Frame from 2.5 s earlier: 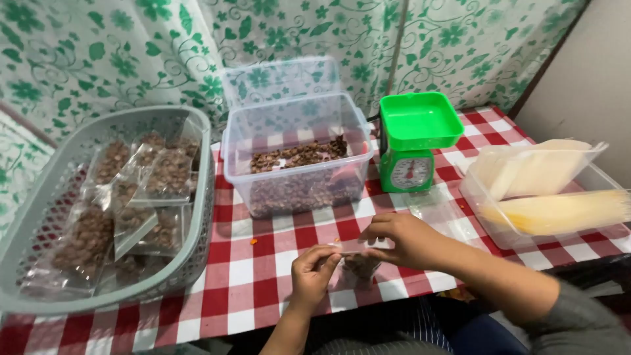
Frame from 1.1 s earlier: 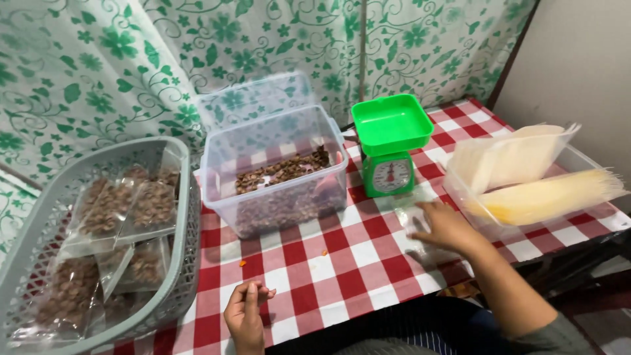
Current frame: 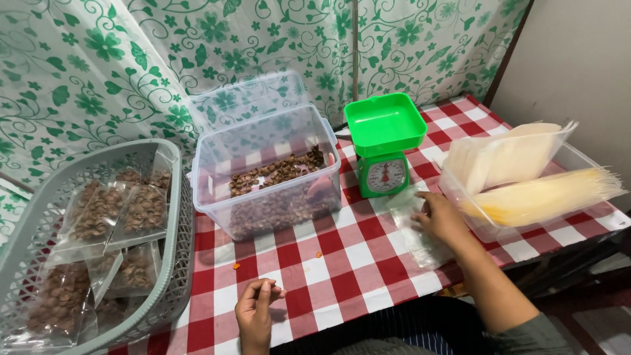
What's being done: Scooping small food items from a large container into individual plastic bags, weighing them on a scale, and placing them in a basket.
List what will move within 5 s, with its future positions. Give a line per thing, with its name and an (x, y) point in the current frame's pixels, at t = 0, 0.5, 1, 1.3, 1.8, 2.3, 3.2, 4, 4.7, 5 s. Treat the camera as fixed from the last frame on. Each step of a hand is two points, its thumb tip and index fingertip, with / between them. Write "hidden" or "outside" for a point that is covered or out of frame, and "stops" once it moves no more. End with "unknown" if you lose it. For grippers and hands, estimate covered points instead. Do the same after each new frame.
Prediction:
clear zip bag: (418, 227) (360, 234) (289, 303) (297, 287) (295, 282) (298, 279) (325, 269) (317, 262) stops
left hand: (266, 284)/(275, 283) (341, 319)/(293, 250) (319, 322)/(252, 279) (342, 288)/(301, 259) (340, 272)/(344, 252) (342, 269)/(347, 253) (310, 274)/(306, 250) (289, 270)/(281, 246) (282, 268)/(276, 259) (278, 268)/(272, 264)
right hand: (414, 218)/(416, 194) (390, 228)/(394, 211) (340, 269)/(350, 236) (355, 273)/(353, 261) (341, 279)/(330, 276) (339, 281)/(341, 279) (352, 279)/(342, 250) (353, 269)/(346, 246) (350, 274)/(342, 251) (346, 275)/(337, 251)

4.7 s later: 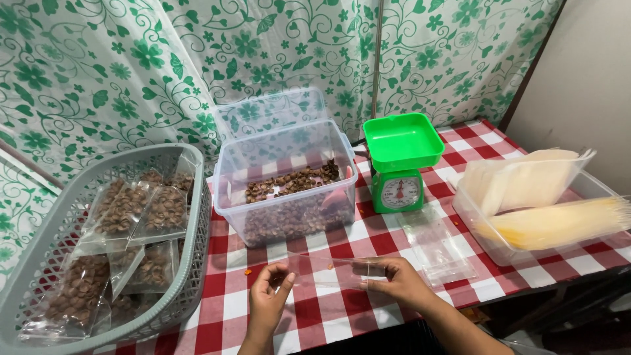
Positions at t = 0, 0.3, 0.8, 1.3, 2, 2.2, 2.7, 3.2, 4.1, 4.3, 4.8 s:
clear zip bag: (330, 272) (329, 274) (324, 278) (326, 278) (324, 277) (323, 279) (326, 283) (329, 296) stops
left hand: (292, 276)/(287, 267) (288, 276)/(283, 272) (283, 279)/(279, 277) (286, 277)/(286, 272) (281, 283)/(281, 291) (282, 286)/(281, 292) (280, 299)/(285, 286) (287, 302)/(286, 297) (287, 305)/(284, 297) (287, 303)/(285, 301) (287, 298)/(287, 295)
right hand: (360, 287)/(353, 264) (356, 287)/(348, 264) (350, 291)/(343, 267) (350, 291)/(343, 269) (355, 291)/(346, 265) (353, 292)/(344, 266) (360, 291)/(348, 271) (361, 296)/(347, 284) stops

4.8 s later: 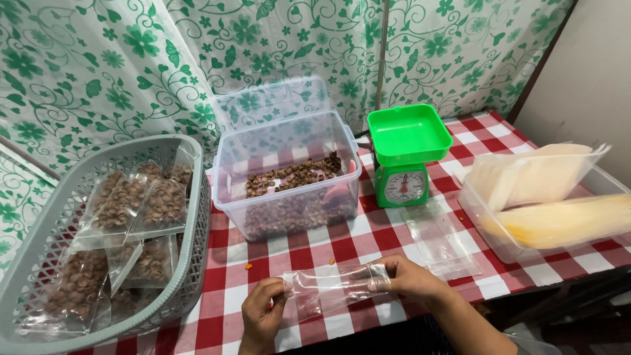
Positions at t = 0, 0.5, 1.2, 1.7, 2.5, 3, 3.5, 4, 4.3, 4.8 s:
clear zip bag: (332, 288) (330, 290) (327, 291) (329, 291) (306, 270) (218, 225) (179, 184) (172, 180) (169, 174) (197, 166)
pink plastic scoop: (339, 188) (339, 188) (339, 188) (339, 188) (339, 188) (339, 188) (343, 181) (298, 187) (295, 189) (293, 183)
left hand: (289, 292)/(289, 289) (280, 290)/(283, 286) (280, 293)/(280, 294) (273, 292)/(277, 293) (340, 266)/(337, 244) (214, 255)/(206, 177) (210, 190)/(160, 157) (200, 182)/(152, 159) (195, 179)/(154, 153) (219, 172)/(174, 142)
right hand: (367, 290)/(355, 278) (365, 293)/(354, 280) (364, 289)/(350, 277) (364, 291)/(349, 275) (340, 274)/(333, 264) (318, 149)/(313, 130) (323, 163)/(322, 160) (313, 201)/(306, 202) (295, 202)/(296, 208) (297, 175)/(303, 179)

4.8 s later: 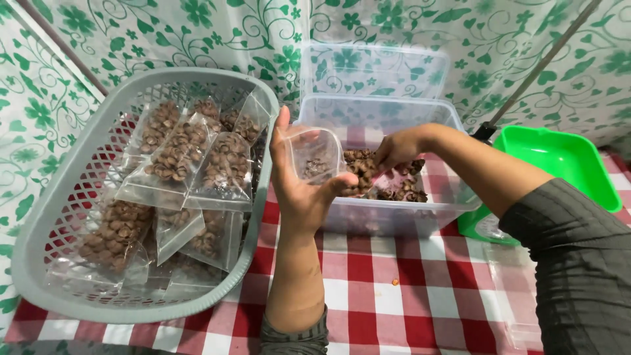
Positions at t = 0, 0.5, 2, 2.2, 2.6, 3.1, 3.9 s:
clear zip bag: (314, 160) (340, 158) (335, 152) (333, 154) (330, 156) (332, 155) (348, 167)
pink plastic scoop: (369, 177) (406, 129) (363, 140) (352, 162) (346, 184) (361, 173) (392, 115)
left hand: (349, 184)/(284, 113) (379, 164)/(324, 118) (367, 151)/(319, 122) (365, 149)/(319, 120) (365, 152)/(317, 123) (368, 155)/(316, 122) (368, 172)/(328, 127)
right hand: (380, 173)/(385, 178) (444, 118)/(426, 122) (376, 135)/(381, 128) (359, 142)/(358, 143) (353, 174)/(351, 174) (381, 169)/(376, 170) (431, 94)/(436, 106)

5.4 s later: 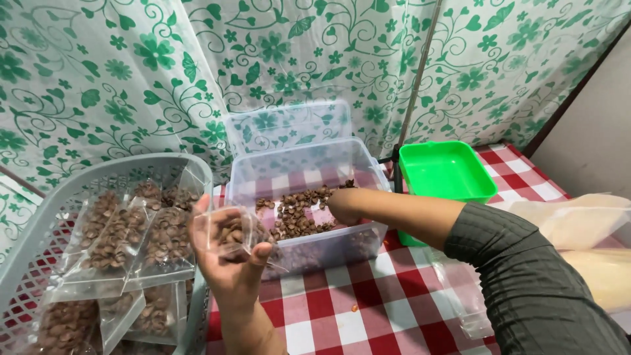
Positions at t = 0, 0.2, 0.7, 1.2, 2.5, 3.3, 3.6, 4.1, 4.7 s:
clear zip bag: (237, 235) (241, 233) (249, 236) (306, 282) (513, 202) (461, 175) stops
pink plastic scoop: (342, 214) (343, 215) (351, 220) (363, 233) stops
left hand: (265, 249)/(207, 200) (270, 246)/(215, 196) (273, 248)/(220, 197) (330, 322)/(294, 233) (354, 312)/(347, 266) (370, 293)/(370, 284) (387, 308)/(382, 304) (382, 299)/(386, 304) (388, 307)/(380, 308)
right hand: (334, 209)/(334, 205) (332, 212)/(332, 205) (340, 208)/(338, 194) (372, 235)/(356, 199) (549, 188)/(555, 185) (418, 286)/(437, 264) (386, 314)/(385, 304) (387, 314)/(387, 304) (392, 313)/(390, 301)

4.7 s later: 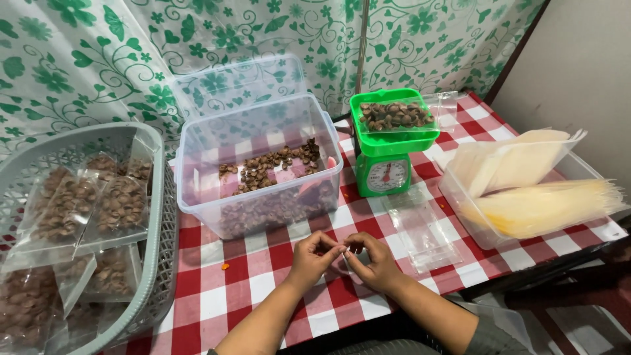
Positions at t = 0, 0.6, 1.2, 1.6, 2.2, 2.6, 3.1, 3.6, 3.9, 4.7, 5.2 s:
clear zip bag: (404, 115) (404, 115) (404, 115) (404, 115) (404, 115) (404, 115) (404, 115) (404, 115) (404, 115) (360, 237) (336, 265)
left hand: (345, 248)/(338, 250) (336, 239)/(332, 237) (335, 238)/(331, 234) (331, 236)/(331, 234) (331, 235)/(332, 234) (335, 239)/(334, 241) (335, 239)/(336, 236) (327, 230)/(331, 233) (338, 237)/(329, 239) (308, 232)/(311, 223) (328, 252)/(328, 248)
right hand: (347, 252)/(345, 243) (346, 252)/(345, 243) (345, 251)/(345, 242) (345, 251)/(344, 242) (345, 251)/(344, 242) (345, 250)/(343, 242) (415, 208)/(408, 213) (459, 118)/(468, 107) (440, 107)/(443, 109) (378, 200)/(363, 189) (340, 239)/(337, 215)

